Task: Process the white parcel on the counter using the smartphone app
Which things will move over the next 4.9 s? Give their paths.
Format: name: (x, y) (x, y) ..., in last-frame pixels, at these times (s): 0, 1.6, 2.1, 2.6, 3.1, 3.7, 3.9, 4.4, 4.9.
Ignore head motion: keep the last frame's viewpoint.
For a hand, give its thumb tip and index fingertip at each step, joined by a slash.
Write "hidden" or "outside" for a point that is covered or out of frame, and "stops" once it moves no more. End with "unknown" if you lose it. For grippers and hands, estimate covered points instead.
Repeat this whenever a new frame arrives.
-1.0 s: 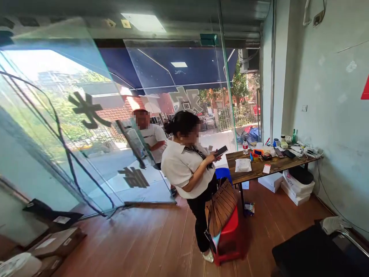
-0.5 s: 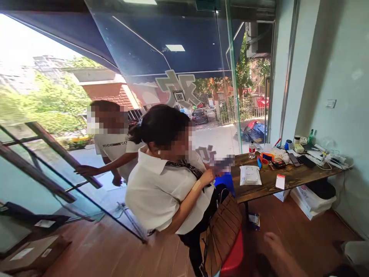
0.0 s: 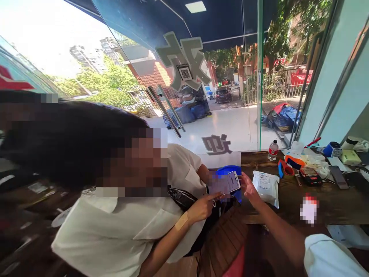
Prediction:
smartphone with pale case and wrist strap: (226, 184) (265, 218) (262, 217) (259, 219) (260, 220) (261, 219) (261, 219) (262, 218) (260, 221)
left hand: (210, 196)/(216, 197) (255, 229)/(267, 223) (251, 229)/(262, 224) (248, 232)/(258, 227) (249, 231)/(261, 226) (249, 231)/(260, 226) (249, 232)/(260, 226) (252, 228)/(260, 225) (248, 233)/(260, 227)

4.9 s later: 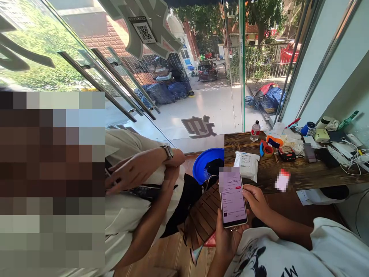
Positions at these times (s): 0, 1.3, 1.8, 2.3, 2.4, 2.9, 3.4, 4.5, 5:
smartphone with pale case and wrist strap: (233, 198) (220, 195) (232, 193) (242, 179) (245, 174) stops
smartphone with orange case: (283, 180) (283, 180) (283, 173) (284, 161) (285, 155) (291, 143) (291, 146) (289, 149) (292, 147)
left hand: (222, 208)/(233, 202) (213, 210)/(220, 200) (229, 200)/(230, 191) (245, 186)/(243, 187) (255, 181)/(253, 180) (275, 183)/(259, 166) (274, 187)/(258, 168) stops
right hand: (240, 190)/(243, 201) (257, 185)/(258, 189) (275, 182)/(287, 183) (274, 181)/(279, 170) (273, 178)/(275, 167) (281, 159)/(267, 162) (273, 168)/(267, 169) (272, 171)/(268, 170) (274, 166)/(270, 170)

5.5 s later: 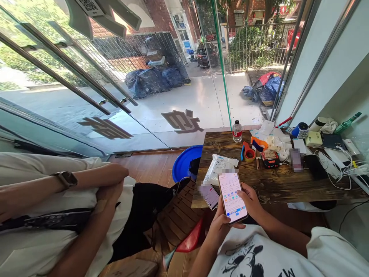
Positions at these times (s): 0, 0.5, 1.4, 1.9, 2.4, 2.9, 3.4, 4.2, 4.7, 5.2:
smartphone with pale case and wrist strap: (210, 196) (210, 196) (210, 196) (210, 196) (210, 196) (210, 196) (210, 196) (210, 196) (211, 195) (200, 188)
smartphone with orange case: (233, 197) (232, 196) (234, 196) (234, 195) (234, 196) (236, 195) (229, 195) (216, 215) (204, 227) (210, 207)
left hand: (228, 223)/(223, 188) (227, 222)/(223, 187) (229, 223)/(223, 188) (230, 222)/(222, 189) (230, 223)/(224, 188) (234, 222)/(227, 187) (226, 215)/(223, 186) (214, 224)/(212, 213) (202, 234)/(199, 225) (210, 214)/(209, 206)
right hand: (235, 192)/(233, 193) (241, 194)/(237, 180) (235, 189)/(234, 191) (234, 188)/(233, 185) (235, 189)/(232, 181) (231, 186)/(233, 181) (233, 207)/(227, 194) (220, 199)/(218, 201) (211, 184)/(214, 178) (212, 207)/(211, 197)

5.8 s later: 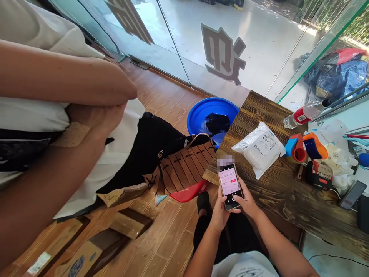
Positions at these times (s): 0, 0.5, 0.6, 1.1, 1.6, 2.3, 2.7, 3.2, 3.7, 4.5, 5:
smartphone with orange case: (231, 185) (231, 187) (232, 187) (231, 188) (231, 187) (231, 188) (231, 195) (237, 215) outside outside outside
left hand: (227, 195)/(225, 181) (229, 197)/(227, 182) (229, 197)/(228, 182) (229, 198)/(227, 182) (229, 198)/(225, 181) (228, 200)/(226, 182) (228, 210)/(225, 185) (219, 237)/(221, 194) outside/(214, 218) outside/(194, 231) outside/(187, 236)
right hand: (233, 196)/(234, 175) (234, 199)/(235, 176) (234, 200)/(235, 176) (234, 201)/(235, 177) (233, 201)/(236, 176) (239, 204)/(235, 177) (241, 209)/(236, 180) (262, 238)/(248, 191) outside outside outside

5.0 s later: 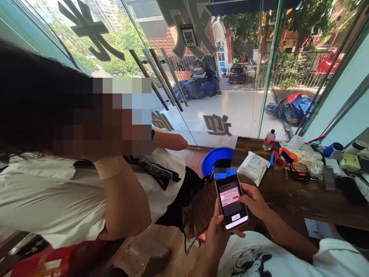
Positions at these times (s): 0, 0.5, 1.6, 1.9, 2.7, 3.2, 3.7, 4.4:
smartphone with orange case: (231, 200) (230, 198) (230, 198) (230, 198) (229, 196) (229, 197) (229, 197) (223, 197)
right hand: (239, 199)/(233, 198) (235, 190)/(232, 196) (223, 197)/(229, 181) (224, 195)/(229, 181) (225, 191)/(228, 180) (234, 174)/(234, 182) (244, 178)/(234, 173) (255, 190)/(246, 181)

